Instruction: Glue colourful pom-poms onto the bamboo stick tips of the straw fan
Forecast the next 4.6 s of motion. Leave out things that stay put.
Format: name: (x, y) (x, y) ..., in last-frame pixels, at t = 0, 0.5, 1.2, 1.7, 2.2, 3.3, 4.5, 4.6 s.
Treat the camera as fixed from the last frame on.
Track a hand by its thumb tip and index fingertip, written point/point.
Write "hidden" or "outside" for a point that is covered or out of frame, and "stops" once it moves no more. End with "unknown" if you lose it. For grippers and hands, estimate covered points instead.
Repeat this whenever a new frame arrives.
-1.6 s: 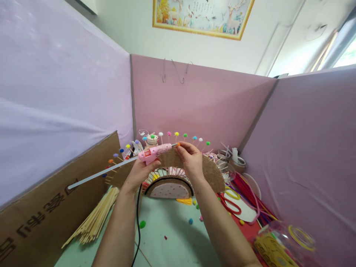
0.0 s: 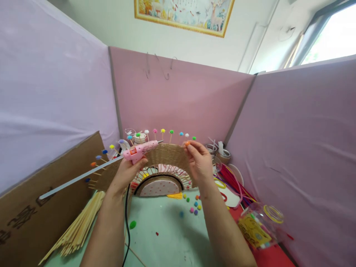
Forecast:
orange pom-pom: (186, 144) (204, 143) (201, 142) stops
right hand: (189, 145)/(191, 142) (203, 143)/(203, 141) (203, 143)/(200, 141) (201, 143)/(198, 142) (200, 142)/(199, 142) (203, 142)/(200, 140) (222, 213)/(216, 212) (224, 214)/(219, 213)

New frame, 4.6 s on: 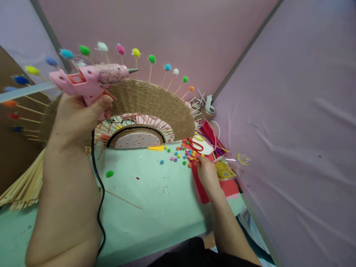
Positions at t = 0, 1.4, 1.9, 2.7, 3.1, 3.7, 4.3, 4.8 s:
pink hot glue gun: (90, 80) (92, 84) (99, 84) (95, 82) (96, 86) (96, 88) (99, 92) (98, 91)
green pom-pom: hidden (177, 124) (155, 136) (129, 151) stops
blue pom-pom: (162, 162) (162, 162) (162, 162) (162, 162) (159, 141) (150, 85) (139, 77) (139, 77)
left hand: (113, 98)/(108, 98) (110, 98)/(106, 98) (113, 100)/(109, 103) (114, 97)/(111, 104) (111, 98)/(106, 103) (110, 99)/(106, 81) (112, 102)/(102, 78) (110, 100)/(106, 81)
right hand: (198, 161)/(193, 159) (178, 124)/(177, 121) (172, 154)/(166, 149) (168, 170)/(164, 169) (161, 164)/(156, 166) (150, 91)/(155, 89) (142, 81)/(143, 79) (144, 84)/(143, 78)

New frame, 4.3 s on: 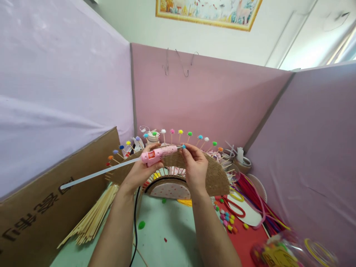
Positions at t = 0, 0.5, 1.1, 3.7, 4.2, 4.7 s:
blue pom-pom: (184, 147) (183, 146) (183, 146) (226, 153) stops
right hand: (184, 148)/(184, 145) (185, 149)/(184, 144) (185, 149)/(183, 143) (229, 153)/(225, 150) stops

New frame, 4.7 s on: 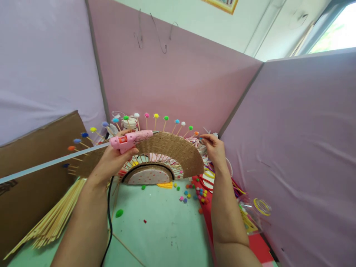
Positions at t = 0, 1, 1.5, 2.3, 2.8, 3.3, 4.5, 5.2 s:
orange pom-pom: (200, 211) (200, 211) (200, 211) (200, 211) (201, 213) (189, 188) (158, 132) (158, 132)
left hand: (140, 148)/(138, 135) (140, 148)/(137, 135) (140, 148)/(135, 132) (141, 149)/(137, 144) (140, 147)/(135, 146) (141, 147)/(139, 138) stops
right hand: (202, 139)/(199, 137) (202, 138)/(198, 135) (201, 138)/(198, 137) (211, 144)/(210, 135) (204, 212)/(200, 209) (190, 188)/(190, 186) (157, 134)/(159, 130) (157, 135)/(159, 130)

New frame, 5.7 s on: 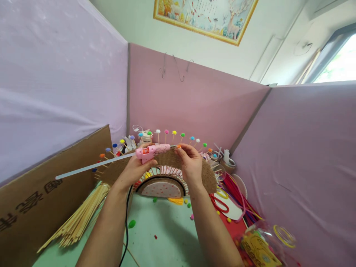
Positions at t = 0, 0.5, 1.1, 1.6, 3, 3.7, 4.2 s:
orange pom-pom: (179, 147) (231, 161) (220, 157) stops
left hand: (158, 159)/(157, 148) (159, 158)/(154, 158) (160, 157)/(154, 158) (159, 157)/(153, 158) (159, 157)/(154, 157) (161, 159)/(157, 151) (161, 159)/(158, 151)
right hand: (178, 148)/(180, 146) (229, 161)/(230, 158) (220, 157)/(218, 154) (220, 159)/(218, 156) stops

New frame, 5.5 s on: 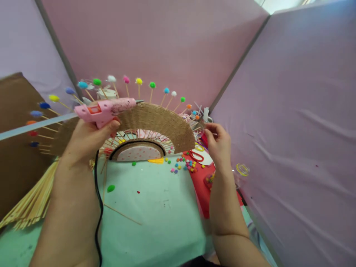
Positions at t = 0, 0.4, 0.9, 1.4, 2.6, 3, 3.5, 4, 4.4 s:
pink pom-pom: hidden hidden hidden (187, 148) (144, 105) (144, 105) (143, 104) (156, 110) (207, 123)
left hand: (120, 122)/(114, 123) (120, 122)/(113, 122) (120, 123)/(114, 123) (120, 121)/(114, 120) (118, 126)/(112, 103) (117, 125)/(115, 107) (116, 125)/(114, 106) (117, 124)/(115, 108) (119, 122)/(113, 121)
right hand: (206, 131)/(203, 128) (200, 171)/(195, 171) (201, 170)/(197, 170) (186, 151)/(186, 146) (139, 107)/(145, 105) (139, 107)/(144, 106) (139, 106)/(143, 105) (154, 110)/(156, 110) (208, 120)/(207, 117)

